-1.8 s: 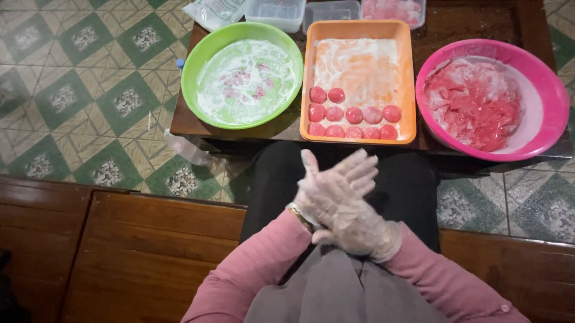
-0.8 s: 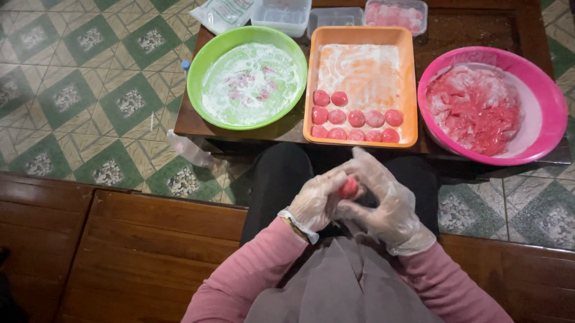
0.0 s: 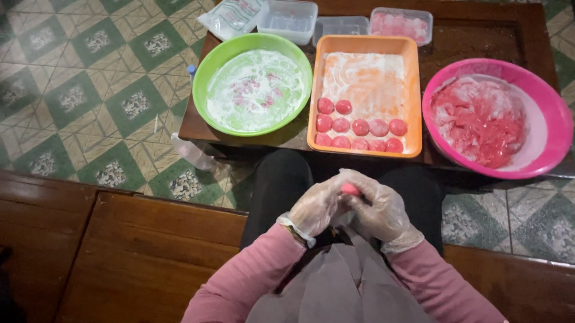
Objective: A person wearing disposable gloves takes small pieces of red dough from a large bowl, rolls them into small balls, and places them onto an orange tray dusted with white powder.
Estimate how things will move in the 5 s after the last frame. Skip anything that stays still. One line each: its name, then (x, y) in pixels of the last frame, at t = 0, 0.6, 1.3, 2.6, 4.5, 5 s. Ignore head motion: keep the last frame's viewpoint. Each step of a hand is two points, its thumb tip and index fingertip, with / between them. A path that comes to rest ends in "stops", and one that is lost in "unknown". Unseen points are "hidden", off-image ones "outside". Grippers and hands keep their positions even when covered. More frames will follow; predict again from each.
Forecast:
small red dough ball: (350, 189) (358, 179) (351, 180) hidden hidden hidden
left hand: (348, 183)/(355, 188) (264, 106)/(242, 91) (259, 83)/(251, 78) (342, 124)/(356, 109) (321, 91)/(350, 75) (300, 92)/(320, 69)
right hand: (340, 197)/(340, 178) (351, 181)/(350, 172) (344, 181)/(341, 174) (318, 134)/(318, 109) (325, 111)/(324, 97) (316, 136)/(312, 115)

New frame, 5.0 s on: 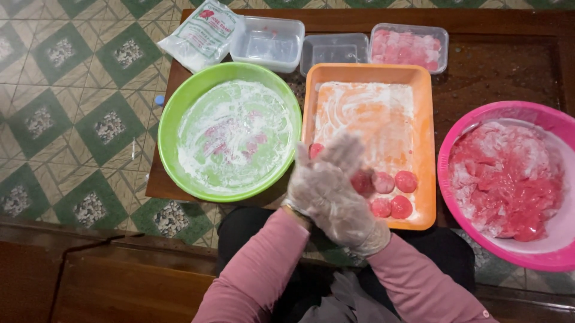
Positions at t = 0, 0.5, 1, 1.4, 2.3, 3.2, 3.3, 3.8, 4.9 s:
small red dough ball: hidden hidden (346, 166) hidden hidden hidden hidden hidden (329, 178)
left hand: (286, 151)/(309, 125) (286, 193)/(293, 161) (340, 160)/(349, 141) (293, 135)/(329, 122) (301, 145)/(348, 138) (328, 156)/(354, 170) (329, 193)/(348, 166) (328, 155)/(357, 169) (316, 146)/(344, 142)
right hand: (307, 207)/(301, 182) (314, 203)/(311, 180) (328, 190)/(327, 164) (316, 203)/(302, 177) (304, 222)/(301, 186) (332, 184)/(345, 145) (318, 200)/(325, 159) (330, 186)/(343, 145) (346, 193)/(342, 159)

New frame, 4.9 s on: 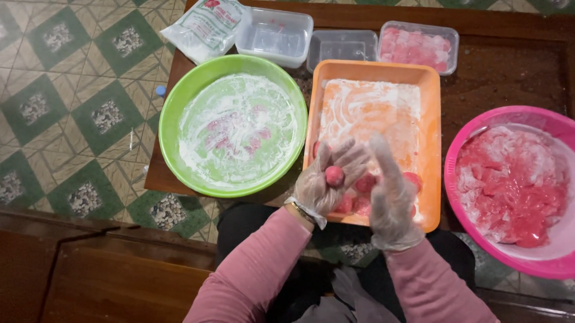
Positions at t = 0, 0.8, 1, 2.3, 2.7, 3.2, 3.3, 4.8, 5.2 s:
small red dough ball: (334, 176) (374, 159) (367, 161) stops
left hand: (323, 143)/(350, 140) (327, 144)/(329, 131) (337, 152)/(336, 137) (354, 170)/(353, 153) (347, 171)/(349, 154) (324, 227)/(340, 216) (340, 244)/(355, 236) (349, 229)/(355, 223) (350, 231)/(356, 224)
right hand: (355, 192)/(352, 157) (370, 160)/(370, 152) (366, 163)/(360, 154) (369, 165)/(365, 159) (377, 168)/(378, 153) (466, 188)/(467, 173) (460, 188)/(459, 180) (532, 180)/(526, 164) (467, 194)/(477, 175)

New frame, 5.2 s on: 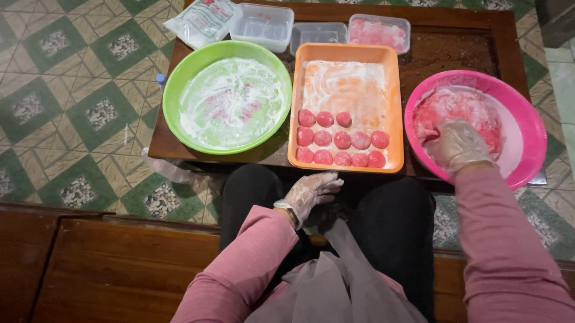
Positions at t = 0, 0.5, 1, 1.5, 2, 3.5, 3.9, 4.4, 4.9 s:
stretchy piece of red dough: hidden hidden hidden hidden hidden (321, 129) (333, 118) (336, 128) (346, 115)
left hand: (333, 176)/(338, 176) (332, 175)/(338, 176) (333, 175)/(339, 176) (333, 173)/(338, 174) (330, 173)/(337, 172) (332, 134)/(327, 122) (329, 119)/(328, 110) (337, 128)/(337, 122) (323, 110)/(329, 110)
right hand: (428, 144)/(435, 130) (457, 127)/(451, 129) (480, 112)/(479, 107) (420, 130)/(419, 127) (466, 106)/(466, 113) (331, 145)/(323, 131) (327, 126)/(333, 104) (337, 132)/(338, 117) (364, 113)/(368, 102)

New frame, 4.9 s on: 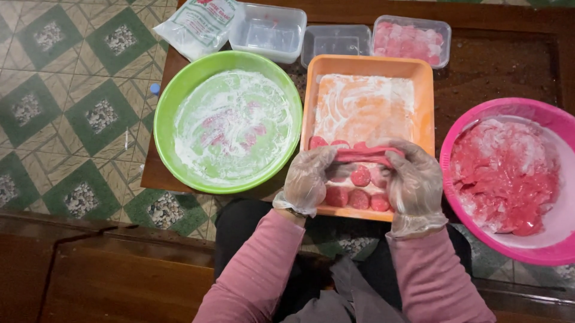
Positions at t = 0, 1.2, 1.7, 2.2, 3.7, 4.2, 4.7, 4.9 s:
stretchy piece of red dough: (364, 155) (344, 171) (369, 158) (345, 162) (364, 147) (343, 166) (360, 172) (366, 168)
left hand: (337, 149)/(344, 149) (362, 172)/(354, 176) (334, 156)/(342, 152) (358, 166)/(356, 144) (353, 169)/(350, 142) (347, 161)/(351, 163) (352, 170)/(356, 172) (343, 164)/(349, 165)
right hand: (386, 154)/(391, 141) (349, 176)/(337, 161) (387, 161)/(386, 149) (355, 178)/(360, 144) (368, 169)/(370, 143) (346, 177)/(353, 142) (364, 181)/(363, 168) (377, 174)/(381, 160)

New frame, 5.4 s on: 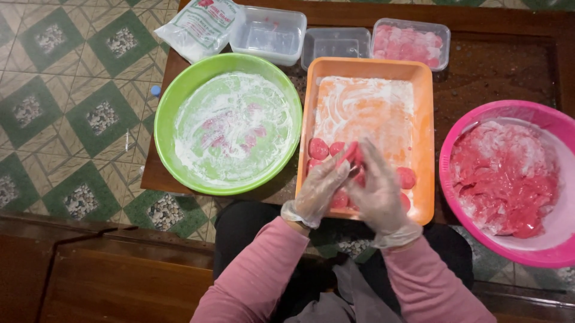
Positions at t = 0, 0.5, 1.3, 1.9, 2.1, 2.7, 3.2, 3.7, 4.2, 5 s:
stretchy piece of red dough: (351, 153) (347, 171) (361, 176) (368, 159) (354, 163) (356, 168) (358, 172) (357, 149) (342, 160) (359, 173)
left hand: (352, 163)/(359, 146) (356, 169)/(358, 172) (361, 186)/(363, 167) (345, 159)/(348, 153) (365, 167)/(363, 154) (351, 171)/(353, 169) (348, 170)/(351, 169) (340, 162)/(347, 147) (354, 160)/(354, 153) (348, 170)/(354, 171)
right hand: (344, 182)/(363, 145) (342, 178)/(344, 156) (351, 176)/(359, 170) (374, 161)/(383, 153) (358, 167)/(360, 154) (334, 188)/(338, 154) (361, 178)/(365, 166) (368, 171)/(375, 138) (354, 177)/(366, 143) (371, 182)/(374, 167)

